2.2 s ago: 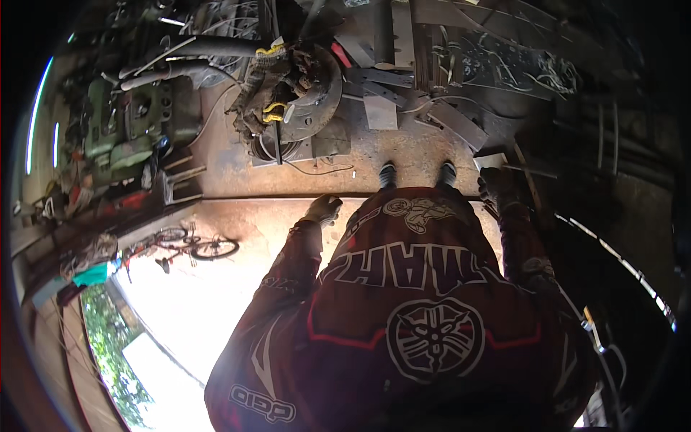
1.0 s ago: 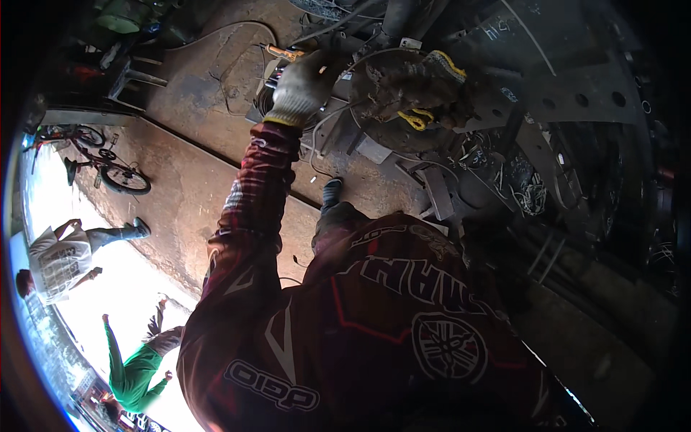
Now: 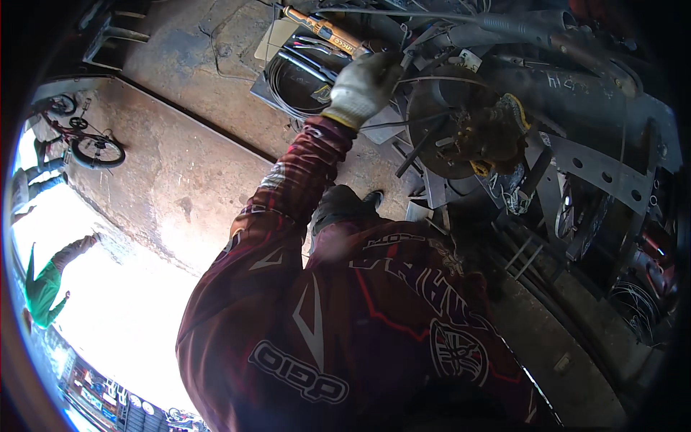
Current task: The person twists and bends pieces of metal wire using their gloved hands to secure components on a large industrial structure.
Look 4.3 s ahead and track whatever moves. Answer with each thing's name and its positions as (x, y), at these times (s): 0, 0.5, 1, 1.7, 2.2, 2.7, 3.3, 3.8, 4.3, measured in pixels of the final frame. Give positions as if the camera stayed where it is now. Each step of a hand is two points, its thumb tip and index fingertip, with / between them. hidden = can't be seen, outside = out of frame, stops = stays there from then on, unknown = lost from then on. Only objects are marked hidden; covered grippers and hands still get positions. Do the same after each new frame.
long thin steel rod: hidden hidden hidden (185, 35) (495, 288) (543, 265) (532, 249) stops
left hand: (392, 69)/(389, 58) (376, 87)/(376, 82) (385, 84)/(387, 78) (131, 40)/(134, 29) (437, 421)/(468, 365) (566, 252)/(571, 233) (576, 190)/(581, 175) (580, 174)/(575, 155) (582, 177)/(573, 160)
right hand: (442, 242)/(442, 243) (446, 268)/(447, 268) (445, 265)/(446, 265) (429, 228)/(431, 223) (492, 269)/(517, 251) (513, 288)/(519, 272) (513, 265)/(517, 256) (519, 270)/(522, 259) (519, 267)/(520, 258)

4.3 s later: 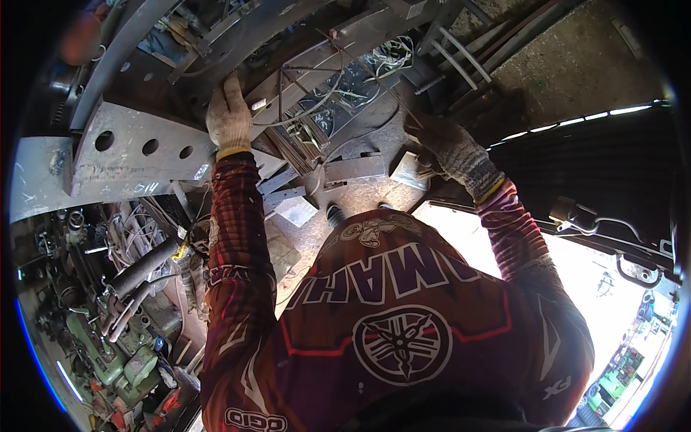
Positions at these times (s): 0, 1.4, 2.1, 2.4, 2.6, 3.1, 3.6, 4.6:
long thin steel rod: (399, 100) (401, 104) (398, 103) (392, 99) (393, 99) (396, 103) (396, 101) (347, 120)
right hand: (419, 134)/(412, 123) (412, 132)/(404, 122) (412, 129)/(399, 118) (412, 131)/(401, 124) (416, 123)/(403, 128) (402, 125)/(400, 127) (402, 119)/(395, 121) (356, 127)/(320, 132)

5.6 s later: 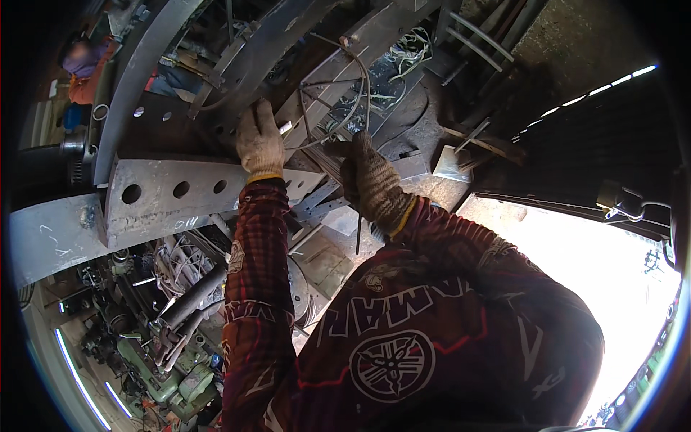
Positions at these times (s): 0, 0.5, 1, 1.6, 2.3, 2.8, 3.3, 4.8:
long thin steel rod: (367, 121) (365, 123) (367, 122) (364, 125) (354, 128) (350, 122) (342, 128) (361, 96)
left hand: (263, 103)/(258, 104) (261, 105)/(254, 105) (263, 103)/(255, 104) (264, 103)/(258, 103) (319, 200)/(316, 177) (338, 186)/(321, 177) (306, 176)/(291, 161) (284, 218)/(273, 208)
right hand: (362, 132)/(329, 154) (361, 136)/(328, 157) (361, 134)/(328, 154) (345, 147)/(327, 155) (327, 145)/(318, 149) (328, 151)/(330, 128) (359, 117)/(345, 98) (370, 117)/(353, 109)

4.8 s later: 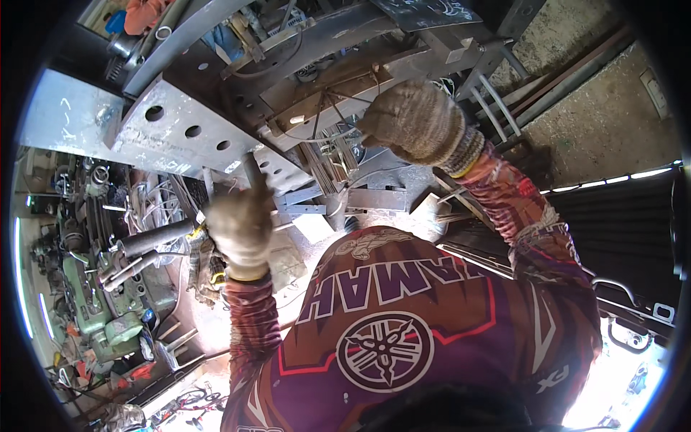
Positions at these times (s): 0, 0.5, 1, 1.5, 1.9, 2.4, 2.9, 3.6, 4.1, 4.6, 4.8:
long thin steel rod: (373, 113) (412, 134) (410, 152) (415, 161) (419, 163) (415, 156) (414, 156) (381, 138) (363, 153) (345, 154) (342, 152)
left hand: (272, 185)/(267, 172) (415, 204)/(406, 166) (395, 199)/(392, 178) (401, 213)/(396, 191) (405, 220)/(400, 199) (401, 210)/(395, 189) (400, 209)/(395, 189) (330, 184)/(341, 171) (302, 163)/(277, 141) (293, 154)/(302, 152) (292, 146)/(298, 146)
right hand: (373, 133)/(362, 121) (410, 123)/(405, 125) (410, 134)/(401, 135) (410, 146)/(404, 149) (415, 150)/(408, 152) (412, 141)/(403, 144) (413, 141)/(403, 143) (401, 95)/(353, 106) (399, 99)/(369, 107) (395, 96)/(370, 106) (394, 96)/(369, 105)

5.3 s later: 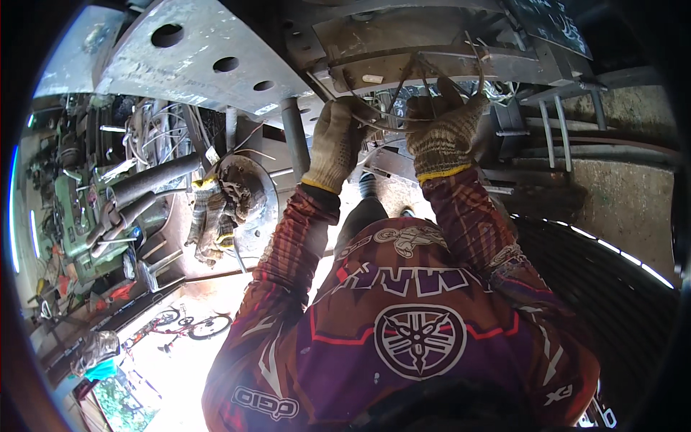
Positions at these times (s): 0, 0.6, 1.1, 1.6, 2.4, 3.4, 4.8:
long thin steel rod: (416, 130) (433, 130) (410, 127) (420, 125) (416, 127) (412, 129) (443, 126)
left hand: (335, 103)/(363, 103) (335, 97)/(370, 79) (343, 90)/(370, 80) (351, 106)/(380, 87) (345, 106)/(375, 90) (354, 110)/(375, 94) (361, 122)/(389, 126)
right hand: (481, 94)/(436, 84) (476, 114)/(481, 97) (401, 135)/(413, 117) (409, 130)/(423, 118) (403, 131)/(418, 124) (401, 138)/(410, 117) (473, 87)/(458, 104)

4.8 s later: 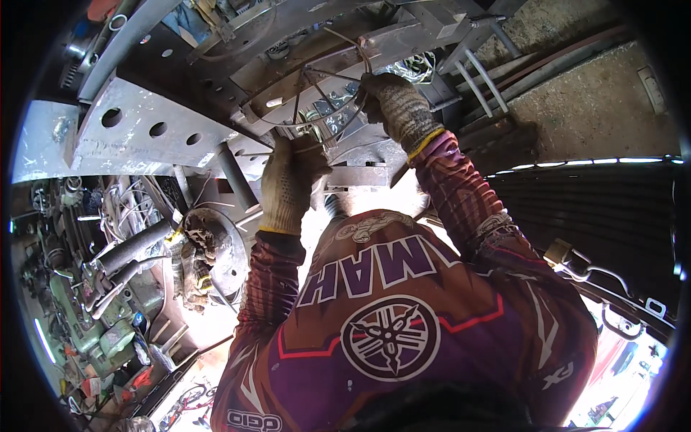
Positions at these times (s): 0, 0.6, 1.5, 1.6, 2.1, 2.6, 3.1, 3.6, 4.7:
long thin steel rod: (352, 118) (353, 124) (350, 116) (351, 112) (346, 111) (344, 111) (352, 114) (353, 114) (370, 119)
left hand: (279, 141)/(308, 137) (287, 134)/(319, 138) (284, 128)/(302, 159) (278, 120)/(301, 150) (272, 104)/(286, 139) (272, 106)/(271, 140) (282, 125)/(301, 152) (300, 129)/(322, 149) (314, 134)/(330, 147)
right hand: (366, 73)/(360, 93) (350, 116)/(335, 106) (340, 120)/(331, 108) (342, 116)/(331, 105) (327, 116)/(325, 103) (323, 117)/(323, 108) (339, 117)/(330, 118) (346, 115)/(339, 111) (357, 123)/(350, 103)

